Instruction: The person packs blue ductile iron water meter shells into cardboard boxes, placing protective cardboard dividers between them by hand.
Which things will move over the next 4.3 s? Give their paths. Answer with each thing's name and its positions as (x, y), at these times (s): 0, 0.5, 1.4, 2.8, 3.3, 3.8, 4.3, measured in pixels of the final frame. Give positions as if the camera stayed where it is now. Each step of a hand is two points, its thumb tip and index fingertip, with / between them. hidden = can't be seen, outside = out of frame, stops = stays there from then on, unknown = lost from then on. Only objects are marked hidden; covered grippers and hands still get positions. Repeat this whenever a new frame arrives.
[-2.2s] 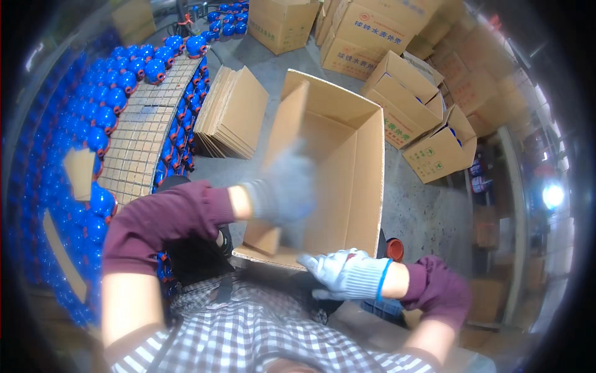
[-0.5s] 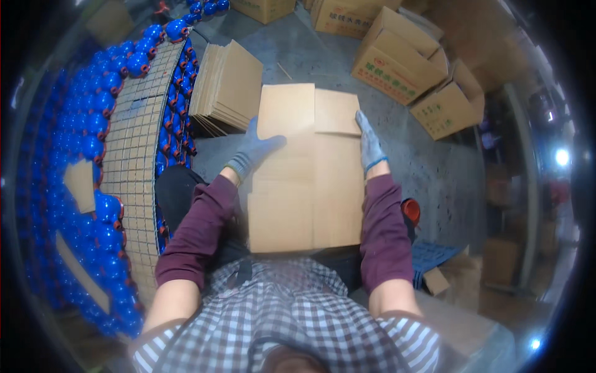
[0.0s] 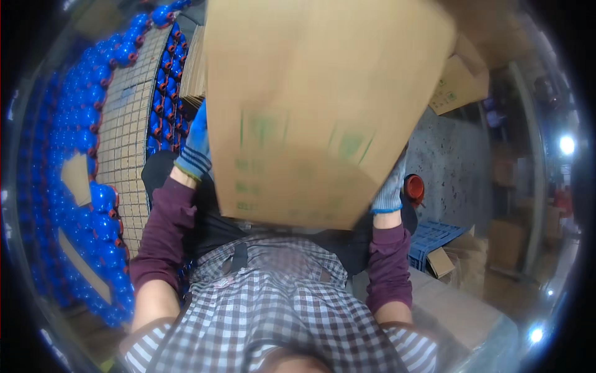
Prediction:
open cardboard box: (317, 112) (293, 144) (293, 131) (287, 147) (283, 142) (260, 139) (260, 139)
large cardboard liner sheet: (229, 60) (229, 60) (229, 60) (229, 52) (202, 27) (227, 126) (324, 127)
large cardboard divider sheet: hidden hidden hidden (231, 55) (204, 29) (229, 118) (106, 138)
large cardboard divider sheet: hidden hidden hidden (232, 55) (206, 29) (230, 124) (111, 143)
left hand: (202, 112)/(224, 98) (218, 122)/(222, 126) (252, 147)/(241, 130) (233, 78)/(217, 73) (183, 65)/(176, 63) (169, 192)/(170, 176) (104, 214)/(97, 207)
right hand: (405, 149)/(384, 130) (370, 154)/(367, 147) (328, 145)/(342, 132) (329, 157)/(341, 143) (325, 154)/(342, 138) (304, 123)/(291, 112) (366, 138)/(369, 134)

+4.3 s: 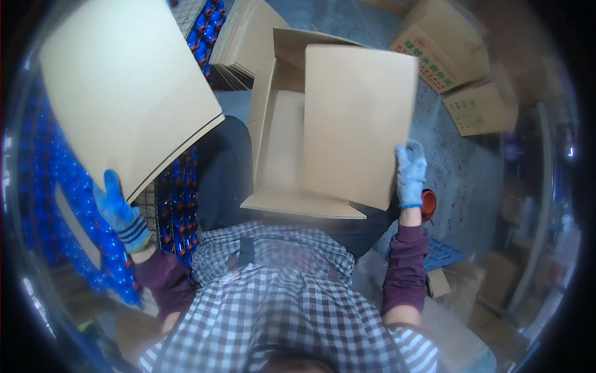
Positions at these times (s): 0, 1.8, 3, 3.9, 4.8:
large cardboard liner sheet: (359, 126) hidden (300, 109) stops
large cardboard divider sheet: (126, 93) (284, 133) stops
large cardboard divider sheet: (130, 100) hidden (309, 113) stops
blue water meter shell: hidden (199, 182) (276, 166) stops
blue water meter shell: hidden (106, 189) (345, 127) (310, 173) hidden
left hand: (110, 175)/(103, 165) (125, 204)/(137, 194) (340, 197)/(351, 174) (268, 191)/(270, 177) (128, 146)/(118, 140)
right hand: (398, 147)/(401, 143) (228, 131)/(209, 148) (366, 102)/(348, 107) (299, 155)/(301, 152) (261, 110)/(240, 117)

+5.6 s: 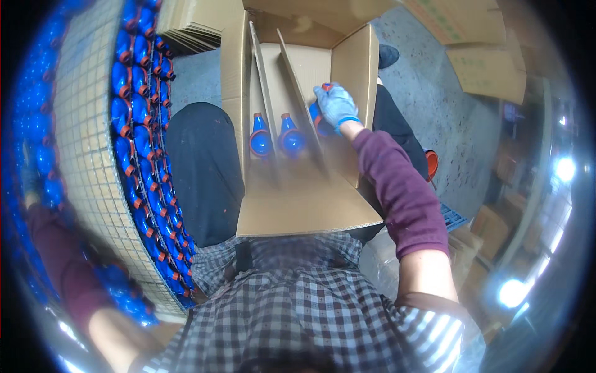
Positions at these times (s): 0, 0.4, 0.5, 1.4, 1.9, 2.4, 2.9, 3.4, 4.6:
blue water meter shell: hidden hidden hidden hidden hidden (104, 278) (117, 277) (142, 266) (262, 94)
blue water meter shell: hidden hidden hidden hidden hidden hidden (121, 308) (121, 308) (281, 94)
few small cardboard pads: (37, 160) (24, 160) (46, 120) (273, 77) (239, 76) (304, 57) hidden hidden hidden
left hand: (55, 123)/(51, 116) (58, 113)/(65, 101) (61, 113)/(72, 98) (275, 82)/(277, 71) (234, 59)/(234, 51) (182, 144)/(178, 116) (131, 290)/(140, 279) (161, 285)/(174, 274) (254, 134)/(294, 142)
right hand: (318, 89)/(329, 91) (312, 118)/(314, 120) (313, 117)/(318, 120) (319, 85)/(331, 74) (295, 109)/(301, 102) (302, 71)/(302, 62) (271, 80)/(269, 76) (140, 201)/(139, 211) (304, 39)/(270, 49)

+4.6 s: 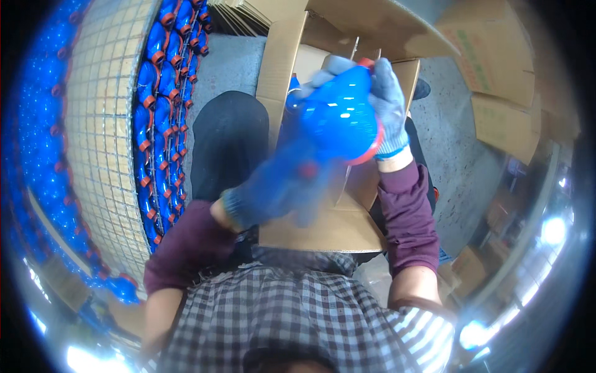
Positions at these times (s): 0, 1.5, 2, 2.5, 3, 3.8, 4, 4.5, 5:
blue water meter shell: hidden (132, 55) (399, 98) (343, 106) (351, 108) (354, 124) stops
left hand: (299, 146)/(330, 160) (116, 115)/(138, 124) (344, 200)/(341, 185) (343, 197)/(333, 189) (332, 180)/(330, 181) (333, 122)/(330, 128) (328, 108)/(325, 111) (314, 108)/(319, 105) (357, 154)/(356, 146)
right hand: (369, 65)/(336, 65) (329, 51)/(321, 23) (420, 85)/(423, 80) (339, 94)/(342, 98) (347, 116)/(347, 113) outside (404, 368)/(402, 367) outside outside

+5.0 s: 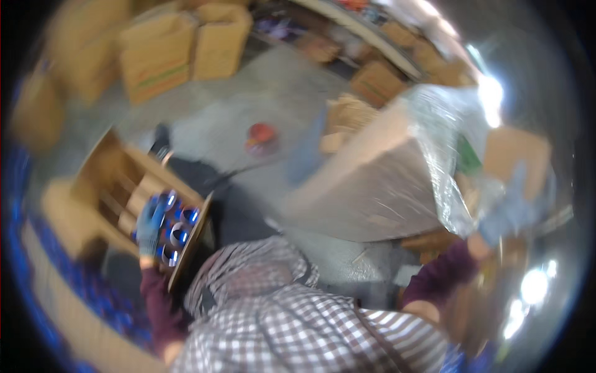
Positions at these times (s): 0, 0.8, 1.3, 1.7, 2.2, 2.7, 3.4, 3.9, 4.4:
blue water meter shell: hidden hidden hidden hidden hidden hidden hidden (63, 303) (88, 209)
stack of small cardboard pads: (515, 160) (104, 214) (107, 215) (108, 213) (101, 229) (69, 313) (113, 360) stops
small cardboard pad: hidden hidden hidden (123, 188) (130, 194) (135, 198) hidden hidden hidden
left hand: (166, 206)/(167, 204) (108, 209)/(102, 198) (108, 226)/(106, 215) (116, 211)/(97, 207) (104, 230)/(101, 222) (92, 318)/(63, 319) unknown
right hand: (520, 161)/(539, 162) (128, 200)/(122, 184) (164, 180)/(164, 178) (128, 190)/(133, 185) (129, 197)/(127, 187) (146, 200)/(142, 194) (144, 228)/(144, 222) (75, 305)/(56, 301) (91, 188)/(88, 183)

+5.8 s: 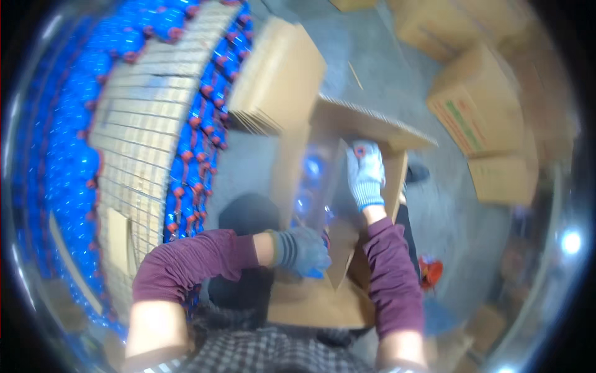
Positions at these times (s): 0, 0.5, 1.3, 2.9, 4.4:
blue water meter shell: (361, 159) (340, 160) (358, 188) hidden hidden
blue water meter shell: hidden outside (442, 255) (359, 185) hidden
blue water meter shell: hidden hidden hidden (85, 165) (213, 227)
left hand: (308, 258)/(304, 248) outside (371, 326)/(391, 303) (85, 173)/(98, 165) (200, 274)/(204, 272)
right hand: (353, 154)/(359, 148) (332, 161)/(334, 158) (408, 231)/(450, 220) (364, 161)/(367, 157) (295, 214)/(297, 204)

